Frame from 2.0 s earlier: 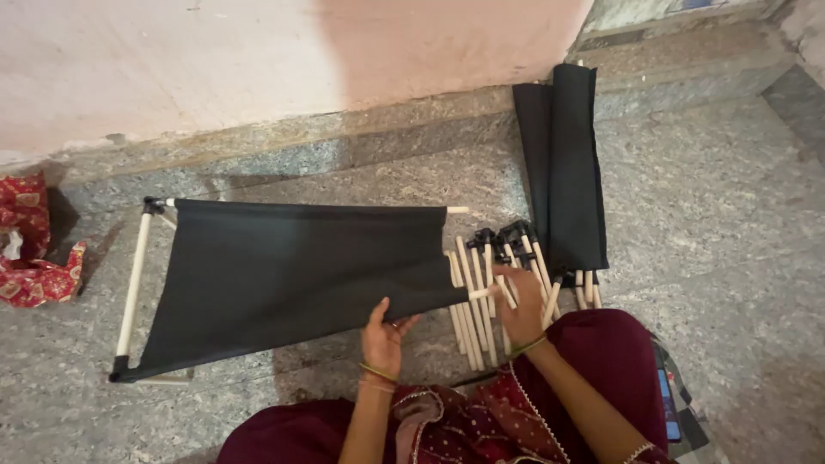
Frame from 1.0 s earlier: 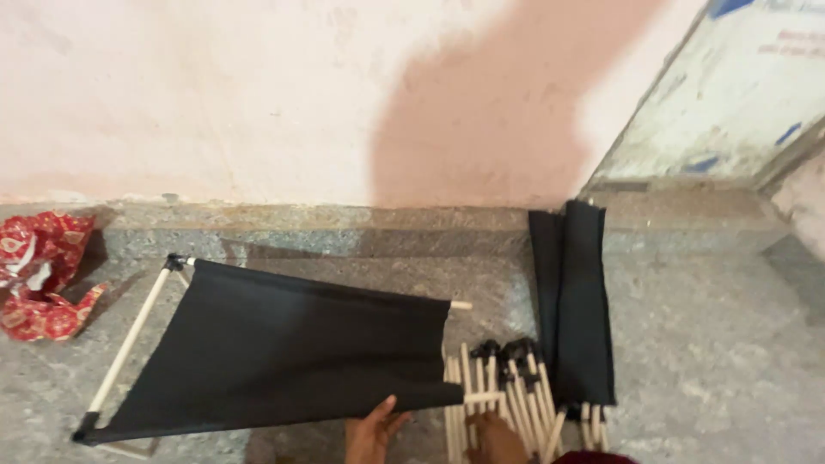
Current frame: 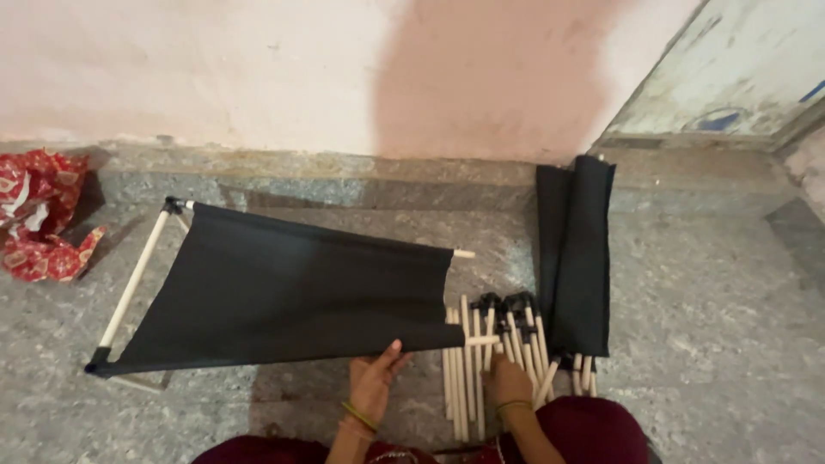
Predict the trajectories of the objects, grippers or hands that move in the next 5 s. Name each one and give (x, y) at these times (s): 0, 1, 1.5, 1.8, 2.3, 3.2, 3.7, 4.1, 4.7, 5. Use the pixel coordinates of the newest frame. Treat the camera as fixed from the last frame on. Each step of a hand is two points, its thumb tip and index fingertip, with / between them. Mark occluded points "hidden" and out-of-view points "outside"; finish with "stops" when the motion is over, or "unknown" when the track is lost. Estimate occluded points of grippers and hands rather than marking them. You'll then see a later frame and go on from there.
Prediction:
short white pipe with black connector: (489, 329) (483, 335) (481, 320) (485, 312) (496, 365) (496, 378) (502, 380) (506, 375) (494, 365) (490, 369)
right hand: (483, 374)/(495, 368) (482, 368)/(490, 364) (480, 362)/(493, 358) (488, 354)/(489, 346) (486, 355)/(485, 349) (493, 346)/(479, 353) (520, 342)/(502, 371) (517, 342)/(490, 357) (494, 342)/(495, 331) (489, 348)/(498, 333)

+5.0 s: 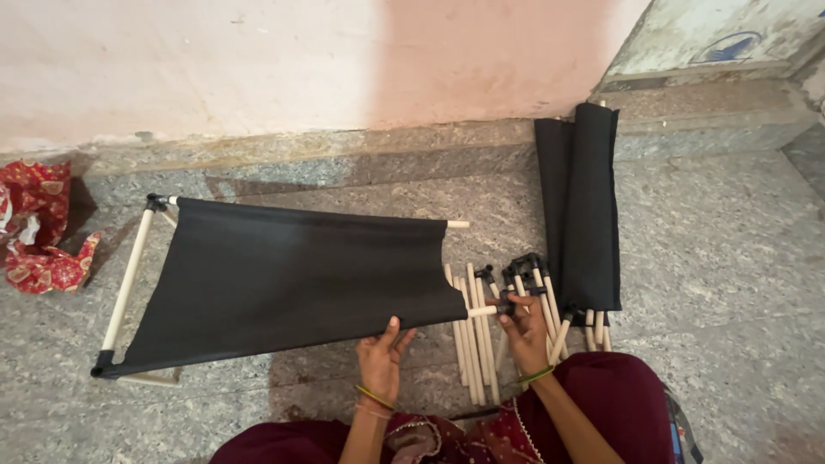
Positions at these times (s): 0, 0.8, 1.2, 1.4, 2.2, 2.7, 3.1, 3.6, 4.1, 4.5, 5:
black fabric shelf with white pipe frame: (294, 277) (302, 282) (307, 279) (311, 279) (311, 283) (313, 286) (314, 284) (310, 290) stops
short white pipe with black connector: hidden hidden hidden (521, 291) (521, 291) (521, 291) (524, 295) (517, 289) (494, 277) (494, 271) (487, 270)
right hand: (501, 315)/(509, 299) (492, 317)/(494, 294) (497, 316)/(503, 301) (494, 318)/(503, 299) (517, 319)/(520, 304) (509, 330)/(517, 316) (517, 309)/(521, 297) (517, 279)/(520, 271) (499, 256)/(497, 244) (495, 248)/(486, 240) (487, 245)/(484, 237)

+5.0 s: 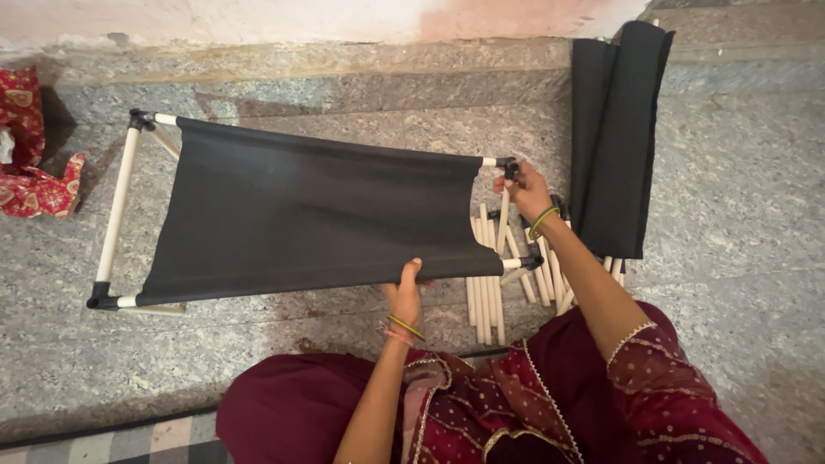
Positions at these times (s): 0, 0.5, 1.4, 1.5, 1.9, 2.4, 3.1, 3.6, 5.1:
black fabric shelf with white pipe frame: (316, 217) (324, 206) (327, 201) stops
short white pipe with black connector: (517, 273) (521, 265) (520, 259) (520, 259) (521, 260) (517, 260) (512, 260) (513, 263) (517, 256)
short white pipe with black connector: (504, 208) (497, 167) (486, 141) (485, 142) hidden hidden hidden (488, 138) (489, 141)
plain white pipe: hidden (493, 292) (493, 292) (493, 292) (493, 292) (493, 292) (493, 292) (493, 292) (500, 269)
left hand: (415, 259)/(412, 251) (417, 263)/(416, 258) (415, 259)/(414, 253) (416, 258)/(414, 252) (419, 258)/(420, 255) (421, 258)/(425, 257) (409, 253)/(389, 242) (408, 251)/(397, 243) (415, 244)/(421, 248)
right hand: (507, 182)/(504, 173) (499, 149)/(504, 136) (485, 126)/(495, 107) (486, 131)/(492, 104) (443, 111)/(481, 106) (438, 109)/(477, 110) (451, 114)/(463, 107) (518, 133)/(531, 119) (490, 297)/(499, 283)

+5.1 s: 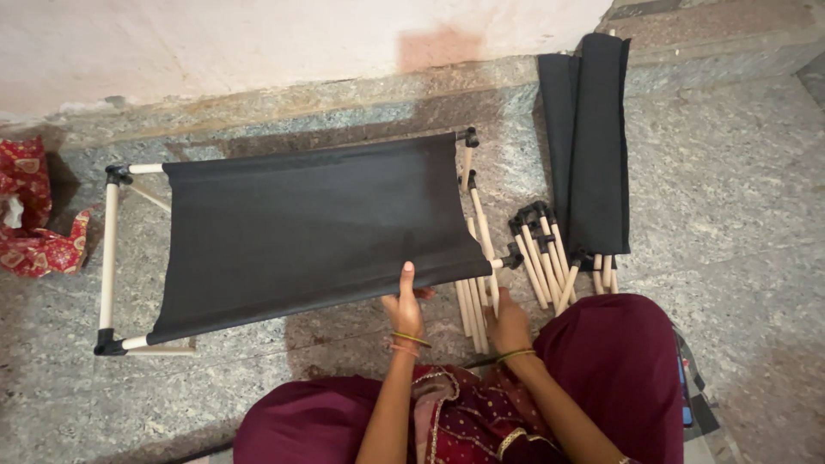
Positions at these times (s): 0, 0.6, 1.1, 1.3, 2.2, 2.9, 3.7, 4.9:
short white pipe with black connector: (467, 160) (468, 161) (466, 163) (464, 162) (463, 148) (458, 143) stops
plain white pipe: (491, 280) (518, 305) (561, 254) (539, 218) (500, 188) (489, 186) stops
left hand: (406, 264)/(413, 267) (429, 273)/(442, 294) (471, 295)/(469, 280) (465, 289)/(463, 265) (479, 291)/(470, 266) (522, 267)/(504, 256) (525, 268)/(507, 263) (529, 270)/(512, 261)
right hand: (486, 308)/(493, 293) (560, 339)/(550, 322) (599, 303)/(587, 292) (560, 253)/(553, 238) (509, 202)/(506, 192) (493, 198)/(482, 191) (495, 195)/(483, 188) (491, 202)/(482, 190)

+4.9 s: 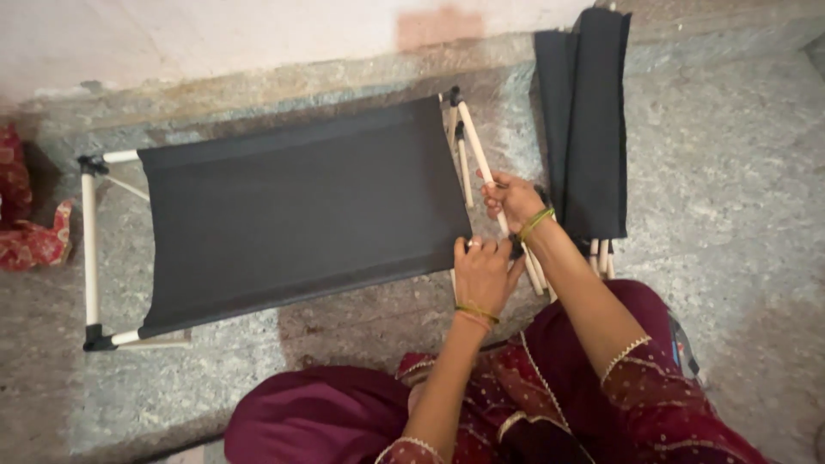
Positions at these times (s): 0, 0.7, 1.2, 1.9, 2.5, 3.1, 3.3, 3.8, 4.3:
black fabric shelf with white pipe frame: (304, 210) (306, 210) (304, 213) (313, 211) (317, 212) (319, 215) (318, 214) (317, 214) (327, 217)
short white pipe with black connector: (452, 121) (454, 123) (453, 126) (462, 129) (462, 132) hidden hidden hidden (474, 140)
plain white pipe: (483, 168) (487, 168) (485, 169) (493, 181) (497, 188) (500, 191) stops
left hand: (525, 257)/(507, 248) (526, 257)/(506, 252) (523, 256)/(505, 252) (526, 266)/(506, 260) (529, 264)/(508, 261) (532, 267)/(509, 266) (532, 268)/(511, 268) (535, 270)/(509, 273) (507, 282)/(489, 252)
right hand: (487, 187)/(477, 175) (490, 184)/(481, 174) (490, 187)/(480, 178) (470, 115)/(493, 90) (459, 105)/(463, 109) (459, 108)/(470, 110) (459, 108)/(470, 109) (462, 109)/(470, 113) (493, 140)/(492, 144)

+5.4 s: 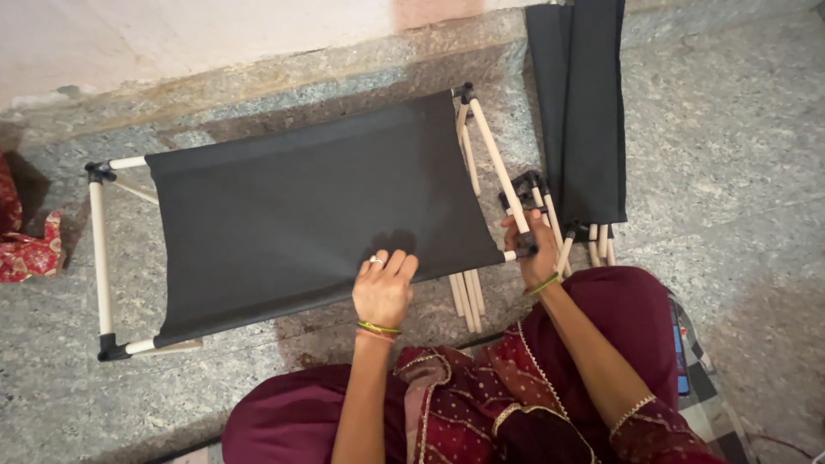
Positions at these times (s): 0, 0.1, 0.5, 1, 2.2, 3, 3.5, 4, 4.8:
long white pipe with black connector: (469, 156) (469, 156) (469, 156) (469, 156) (494, 156) (520, 23) (499, 19) (492, 21) (491, 18)
right hand: (541, 212)/(507, 224) (542, 211)/(508, 225) (537, 211)/(506, 228) (491, 208)/(491, 196) (493, 183)/(494, 183) (481, 64)/(486, 64) (470, 63)/(482, 59) stops

